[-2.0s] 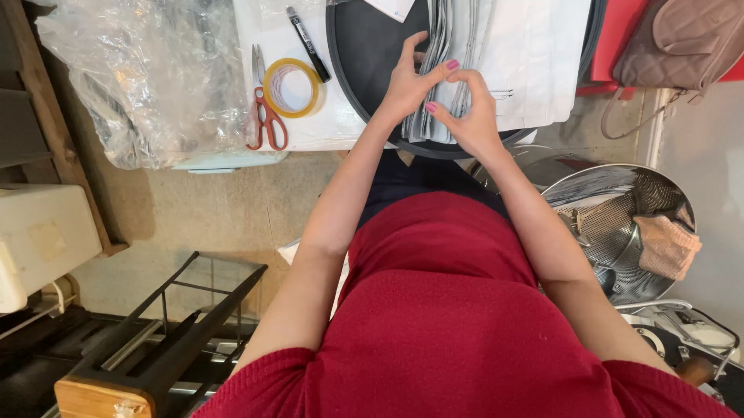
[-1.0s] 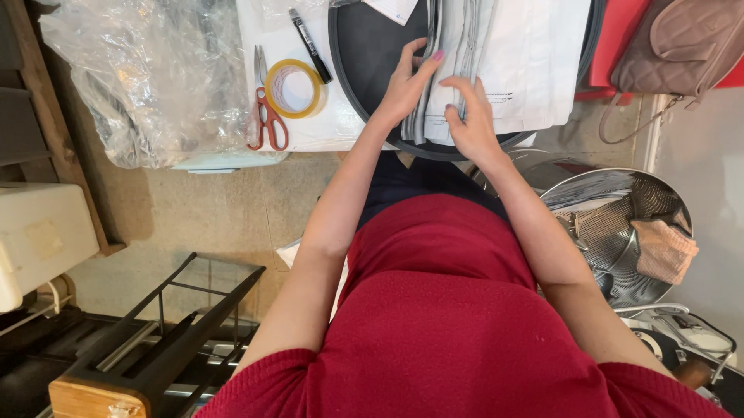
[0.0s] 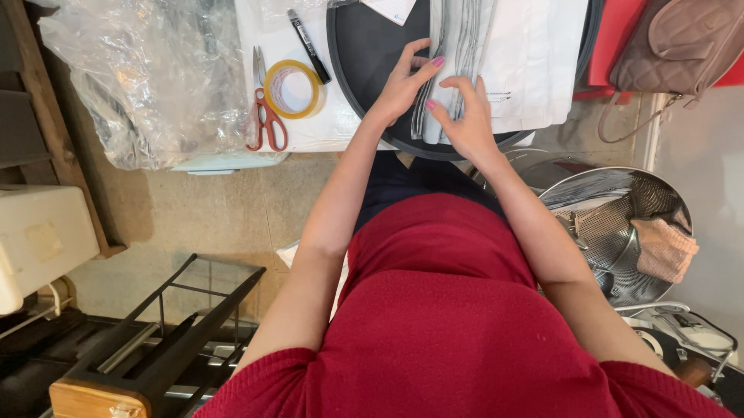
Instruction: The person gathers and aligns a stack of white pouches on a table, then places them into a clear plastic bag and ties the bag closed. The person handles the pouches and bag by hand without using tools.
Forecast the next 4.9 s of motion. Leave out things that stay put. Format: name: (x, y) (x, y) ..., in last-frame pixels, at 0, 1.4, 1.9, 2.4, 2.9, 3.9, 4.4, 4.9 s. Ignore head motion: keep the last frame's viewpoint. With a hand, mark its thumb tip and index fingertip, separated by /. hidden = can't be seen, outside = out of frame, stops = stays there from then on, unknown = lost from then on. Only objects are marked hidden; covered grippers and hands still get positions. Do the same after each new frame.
stack of white pouches with black print: (453, 64) (455, 61) (458, 61) (457, 62) (458, 63) (460, 54) (462, 83) (462, 83)
thin bunch of white pouches: hidden hidden hidden hidden hidden (407, 62) (404, 74) (389, 108)
left hand: (438, 60)/(433, 42) (438, 59)/(432, 43) (437, 59)/(430, 43) (437, 60)/(430, 44) (436, 60)/(431, 45) (393, 63)/(398, 56) (382, 90)/(384, 72) (359, 114)/(366, 88)
right hand: (432, 102)/(440, 89) (419, 108)/(436, 92) (451, 109)/(444, 66) (450, 109)/(439, 76) (449, 110)/(439, 77) (472, 62)/(476, 54) unknown

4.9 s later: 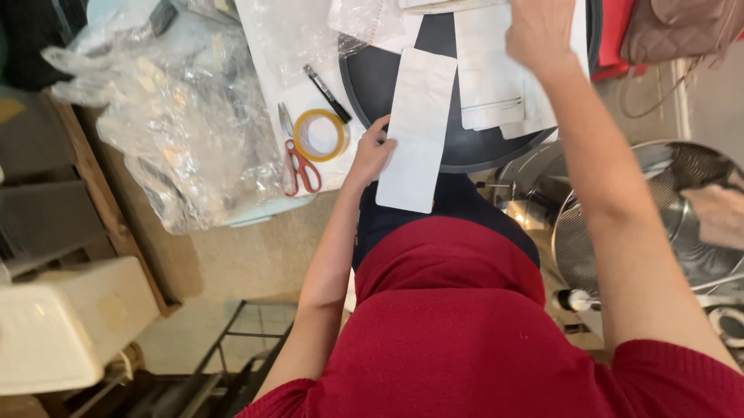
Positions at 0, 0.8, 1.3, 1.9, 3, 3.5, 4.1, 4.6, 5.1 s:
thin bunch of white pouches: (416, 130) (422, 113) (438, 116) (445, 109) (409, 127) (390, 136) hidden hidden hidden
thick stack of white pouches: (657, 182) (657, 182) (657, 182) (619, 167) (536, 146) (428, 129) (385, 119) stops
left hand: (390, 142)/(392, 116) (400, 128)/(395, 101) (449, 181)/(453, 169) (471, 187)/(479, 182) (406, 131)/(374, 103) (389, 130)/(386, 92) (392, 123)/(370, 100) (403, 121)/(367, 94) (409, 136)/(369, 101)

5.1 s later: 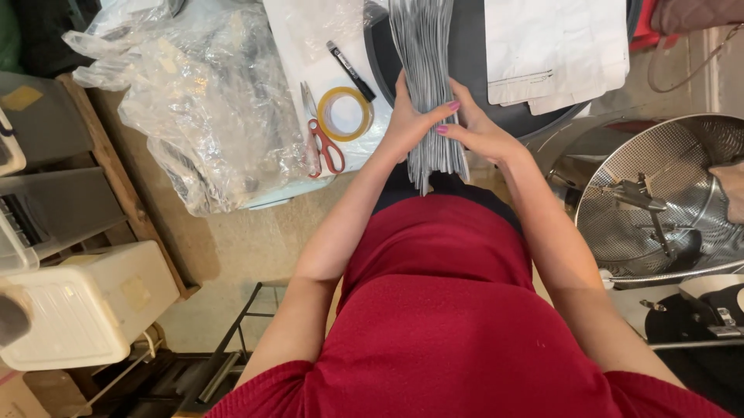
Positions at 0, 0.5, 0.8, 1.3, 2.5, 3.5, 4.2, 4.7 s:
thick stack of white pouches: (428, 87) (426, 92) (425, 94) (429, 97) (424, 99) stops
right hand: (438, 125)/(449, 79) (449, 116)/(448, 86) (453, 114)/(447, 90) (487, 112)/(479, 74) (453, 124)/(450, 103) (471, 138)/(452, 106) (453, 136)/(450, 107) (436, 139)/(449, 120)

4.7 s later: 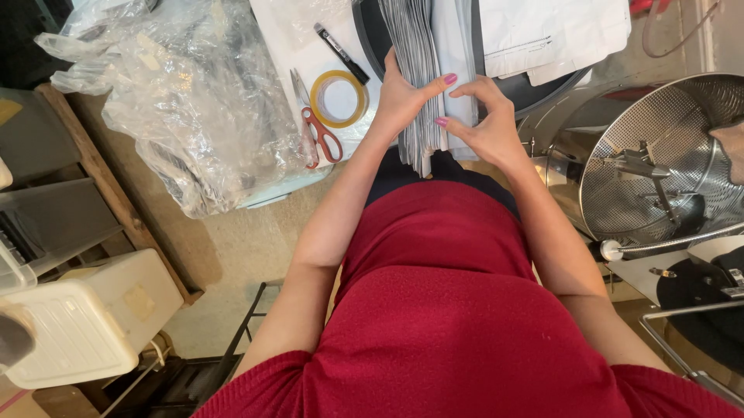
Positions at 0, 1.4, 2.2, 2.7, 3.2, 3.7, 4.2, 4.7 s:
left hand: (450, 76)/(390, 48) (450, 75)/(390, 47) (453, 75)/(392, 45) (453, 75)/(392, 46) (454, 75)/(393, 46) (454, 76)/(392, 46) (451, 74)/(392, 48) (413, 82)/(391, 46)
right hand: (439, 118)/(452, 97) (448, 116)/(453, 103) (436, 123)/(456, 107) (453, 120)/(458, 106) (436, 119)/(451, 108) (442, 116)/(452, 108) (473, 106)/(487, 57) (456, 82)/(472, 77)

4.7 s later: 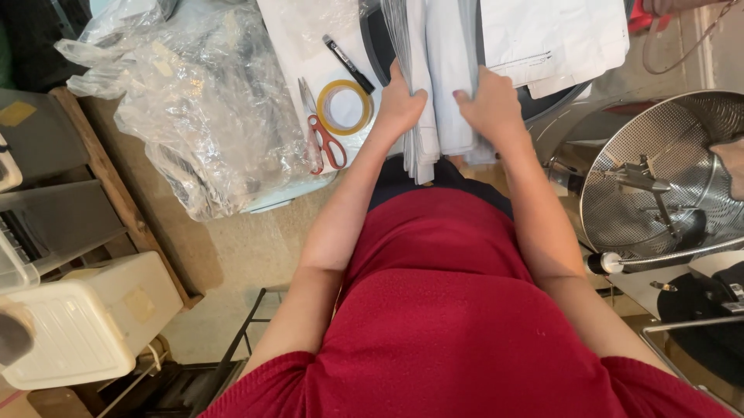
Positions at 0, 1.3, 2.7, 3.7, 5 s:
thick stack of white pouches: (413, 81) (366, 98) (345, 103) (355, 98) (354, 96)
left hand: (416, 91)/(395, 56) (361, 100)/(358, 62) (331, 92)/(358, 86) (343, 93)/(351, 85) (335, 88)/(360, 80)
right hand: (458, 92)/(474, 87) (376, 115)/(378, 50) (398, 95)/(400, 48) (381, 110)/(381, 91) (376, 115)/(373, 98)

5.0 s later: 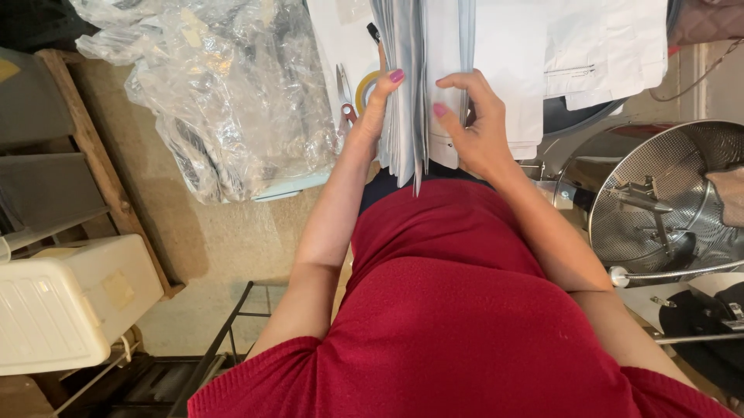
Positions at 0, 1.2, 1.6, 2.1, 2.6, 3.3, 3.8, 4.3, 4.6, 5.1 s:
left hand: (400, 73)/(412, 69) (411, 68)/(384, 20) (407, 68)/(381, 23) (413, 68)/(382, 17) (413, 71)/(381, 17) (417, 71)/(385, 15) (412, 73)/(380, 21) (412, 71)/(380, 24) (412, 70)/(380, 21) (407, 67)/(374, 22)
right hand: (441, 105)/(440, 87) (411, 131)/(426, 86) (412, 137)/(427, 86) (438, 110)/(426, 94) (424, 111)/(430, 91) (419, 112)/(433, 94) (445, 113)/(433, 90) (412, 159)/(419, 96) (416, 158)/(423, 93) (440, 134)/(428, 96)

